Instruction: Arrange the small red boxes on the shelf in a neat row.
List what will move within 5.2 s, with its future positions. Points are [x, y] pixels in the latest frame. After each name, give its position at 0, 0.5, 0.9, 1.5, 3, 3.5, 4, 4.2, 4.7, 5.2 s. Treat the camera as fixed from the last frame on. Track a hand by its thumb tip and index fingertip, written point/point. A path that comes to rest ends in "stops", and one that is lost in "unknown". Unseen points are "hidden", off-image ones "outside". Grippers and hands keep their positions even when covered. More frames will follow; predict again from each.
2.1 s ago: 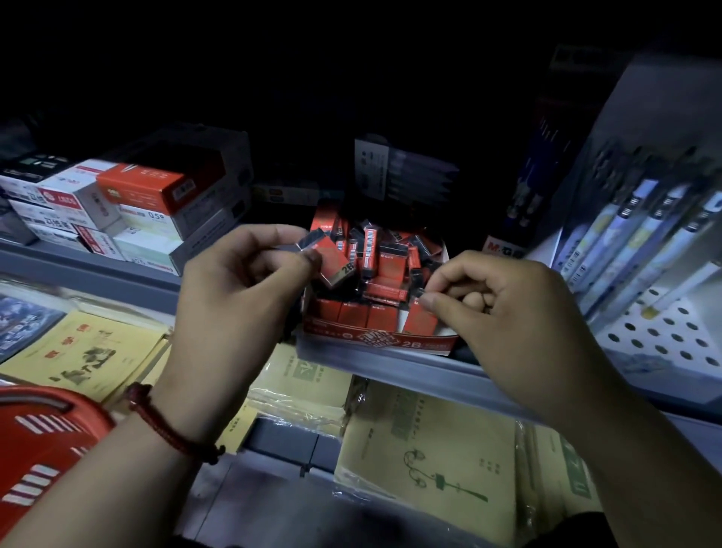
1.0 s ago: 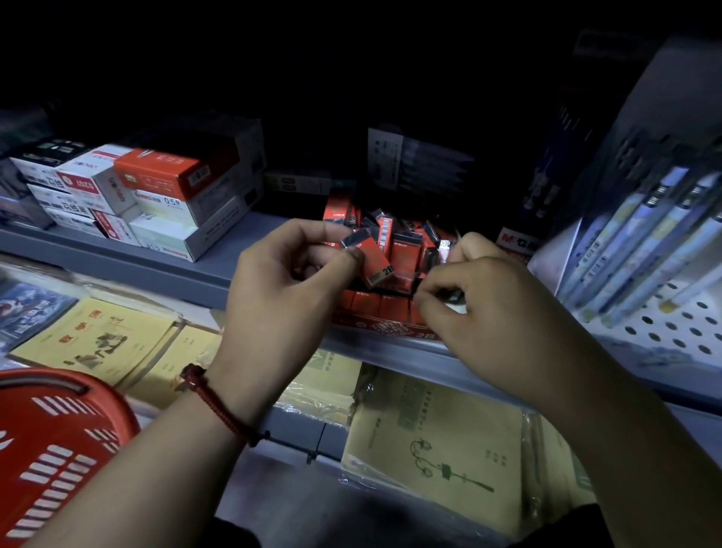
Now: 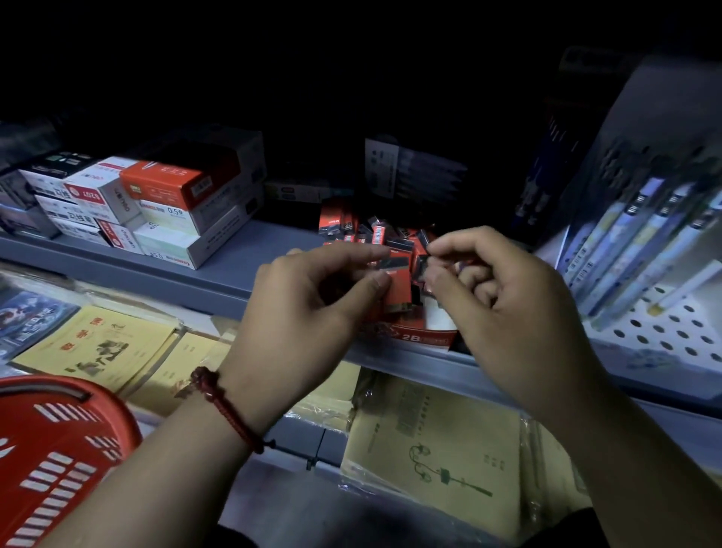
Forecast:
red cardboard eraser display tray: [386, 303] [386, 303] [386, 303] [347, 283] [324, 268] [376, 285] stops
small red boxed eraser: [395, 282] [451, 287] [434, 312] [427, 299] stops
small red boxed eraser: hidden hidden hidden [481, 255] [411, 262] [443, 259] [440, 256] [426, 229] [422, 229] [418, 229]
small red boxed eraser: hidden hidden hidden hidden [233, 220] [250, 229] [264, 235] [269, 238] [350, 221] [317, 255]
left hand: [386, 272]/[392, 251] [423, 333]/[409, 311] [420, 328]/[395, 323] [361, 315]/[347, 317] [314, 308]/[295, 310] [263, 256]/[252, 219] [246, 251]/[256, 230] [274, 231]/[271, 229] [351, 232]/[337, 231] [329, 276]/[327, 245]
right hand: [432, 272]/[427, 263] [465, 269]/[449, 262] [450, 297]/[437, 303] [452, 286]/[441, 277] [411, 252]/[397, 240] [455, 266]/[447, 238] [430, 265]/[439, 232] [424, 238]/[429, 208] [410, 216]/[400, 218] [438, 234]/[449, 212]

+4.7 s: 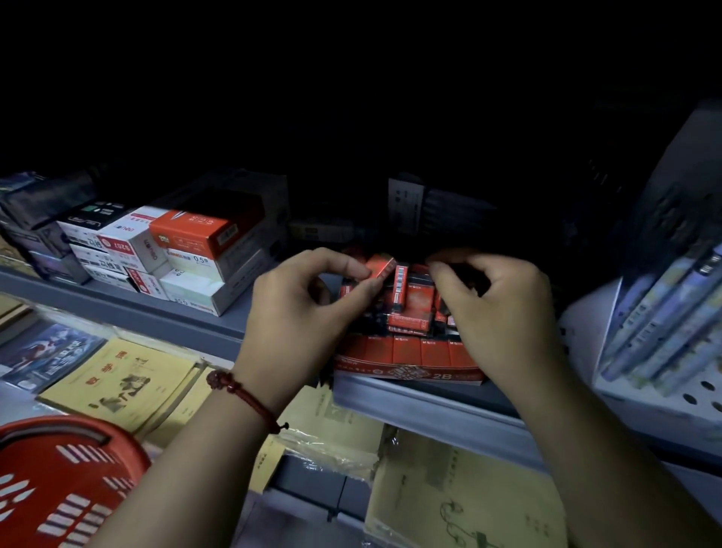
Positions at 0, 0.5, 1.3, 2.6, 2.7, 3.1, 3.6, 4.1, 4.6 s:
small red boxed eraser: [456, 281] [453, 282] [471, 342] hidden hidden [471, 354] stops
small red boxed eraser: [378, 271] [345, 310] [369, 308] [401, 309] [404, 316] [444, 334] [439, 347] [435, 352] hidden
left hand: [378, 281]/[363, 279] [356, 330]/[353, 296] [378, 321]/[368, 289] [387, 329]/[372, 323] [403, 337]/[378, 334] [412, 341]/[412, 343] [411, 336]/[413, 333] [393, 316]/[404, 296] [421, 322]/[417, 306]
right hand: [440, 262]/[429, 263] [473, 287]/[486, 264] [472, 311]/[460, 308] [417, 314]/[412, 295] [419, 313]/[415, 295] [458, 323]/[453, 308] [446, 342]/[443, 331] [430, 338]/[438, 350] [438, 328]/[432, 317]

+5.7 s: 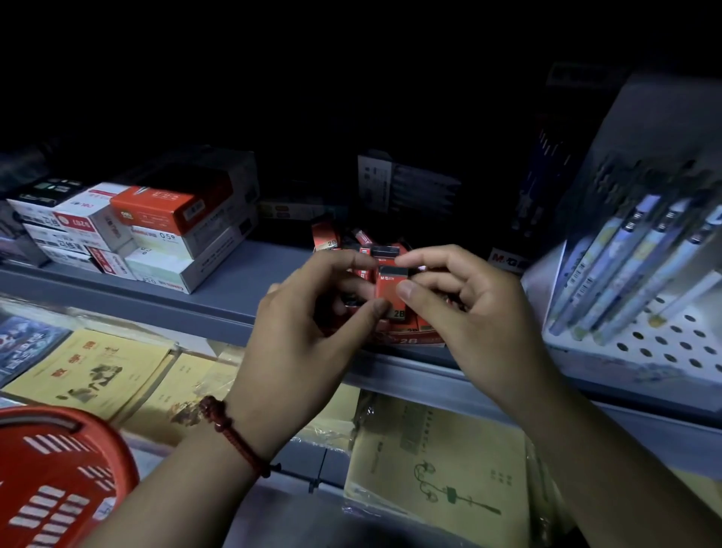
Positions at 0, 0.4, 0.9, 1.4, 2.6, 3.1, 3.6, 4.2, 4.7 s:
small red boxed eraser: [391, 293] [361, 307] [368, 300] [376, 310] [349, 317] stops
small red boxed eraser: hidden hidden hidden hidden [382, 266] [354, 282] [348, 305] [346, 312] hidden
left hand: [382, 306]/[381, 274] [350, 290]/[351, 276] [357, 287]/[363, 273] [368, 301]/[368, 299] [351, 273]/[353, 257] [345, 280]/[342, 244] [342, 288]/[347, 274] [344, 291]/[343, 310] [346, 294]/[342, 308]
right hand: [405, 285]/[399, 262] [382, 294]/[377, 292] [378, 291]/[371, 277] [381, 291]/[373, 287] [395, 253]/[394, 248] [362, 274]/[363, 258] [356, 290]/[351, 278] [353, 296]/[353, 308] [359, 253]/[371, 234]

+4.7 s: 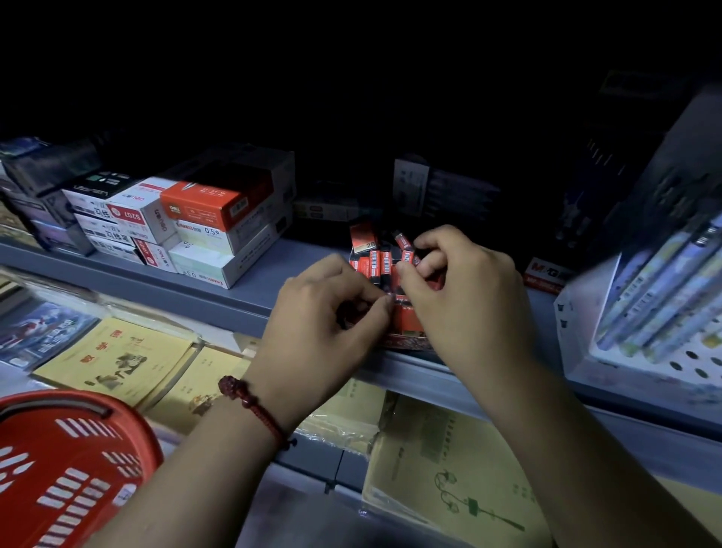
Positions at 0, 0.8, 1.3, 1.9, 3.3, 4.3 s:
small red boxed eraser: [426, 275] [396, 269] [382, 279] [361, 286] hidden hidden
left hand: [387, 297]/[382, 311] [383, 275]/[386, 251] [364, 271]/[373, 260] [367, 292]/[373, 262] [364, 298]/[361, 310] [389, 286]/[386, 267]
right hand: [401, 256]/[413, 238] [409, 271]/[416, 259] [395, 286]/[402, 297] [396, 288]/[375, 266] [394, 296]/[379, 277] [456, 288]/[471, 259]

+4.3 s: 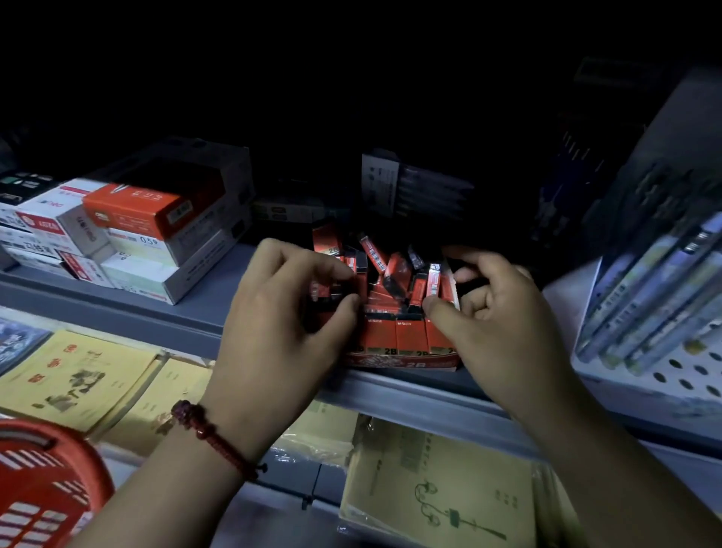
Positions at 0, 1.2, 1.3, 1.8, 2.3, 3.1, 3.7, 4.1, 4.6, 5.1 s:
red cardboard eraser display tray: [384, 325] [348, 351] [349, 353] [351, 352] stops
small red boxed eraser: [433, 282] [433, 282] [433, 282] [433, 282] [411, 315] [420, 287] [370, 260] [384, 259] [381, 259] [377, 258]
small red boxed eraser: [326, 240] [326, 240] [326, 240] [326, 240] [326, 240] [326, 240] [290, 247] [271, 252] [252, 256] [308, 263]
left hand: [353, 299]/[348, 277] [276, 333]/[291, 318] [273, 339]/[288, 323] [281, 327]/[282, 313] [331, 345]/[331, 297] [383, 345]/[373, 295] [296, 266]/[297, 238] [248, 283]/[250, 251] [275, 254]/[264, 233] [306, 273]/[315, 251]
right hand: [428, 296]/[443, 264] [411, 333]/[402, 297] [412, 333]/[403, 296] [408, 332]/[406, 310] [407, 334]/[413, 316] [444, 276]/[452, 279] [388, 246]/[401, 246] [392, 265]/[398, 244] [390, 269]/[397, 251] [399, 267]/[400, 252]

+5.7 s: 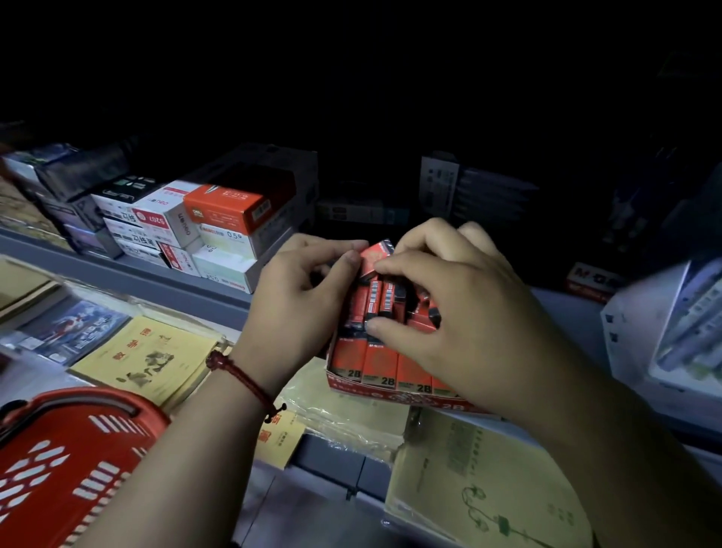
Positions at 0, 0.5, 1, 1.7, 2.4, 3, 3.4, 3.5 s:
small red boxed eraser: [375, 256] [370, 253] [372, 252] [374, 235] [391, 252] [387, 242] [387, 247] [388, 248]
bunch of small red boxed erasers: [380, 299] [376, 303] [380, 305] [454, 243] [418, 261] [448, 237] [447, 250] [446, 252]
left hand: [350, 251]/[363, 239] [340, 269]/[358, 252] [358, 328]/[374, 269] [388, 254]/[372, 207] [398, 270]/[389, 232] [396, 255]/[376, 221] [396, 265]/[376, 225] [396, 265]/[376, 224]
right hand: [368, 316]/[374, 268] [351, 321]/[354, 276] [362, 329]/[368, 282] [442, 260]/[462, 215] [411, 278]/[402, 224] [461, 252]/[443, 212] [427, 264]/[423, 214] [429, 264]/[421, 224]

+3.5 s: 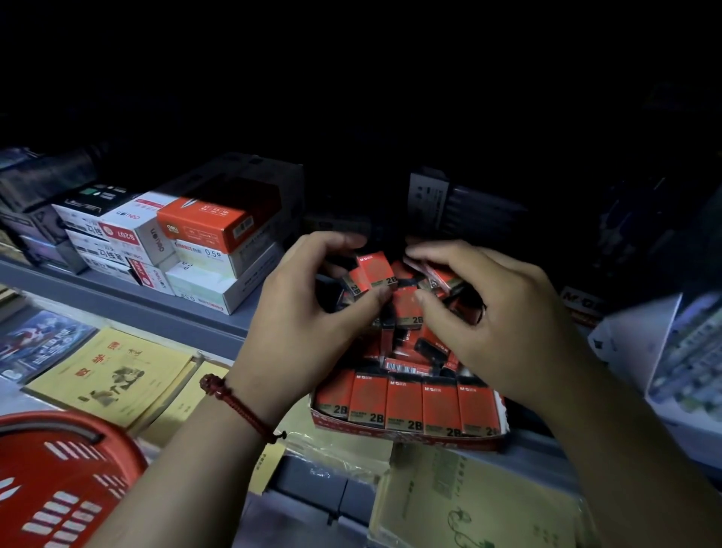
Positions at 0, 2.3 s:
small red boxed eraser: [377, 270] [364, 281]
left hand: [386, 289]/[365, 246] [301, 315]/[308, 287]

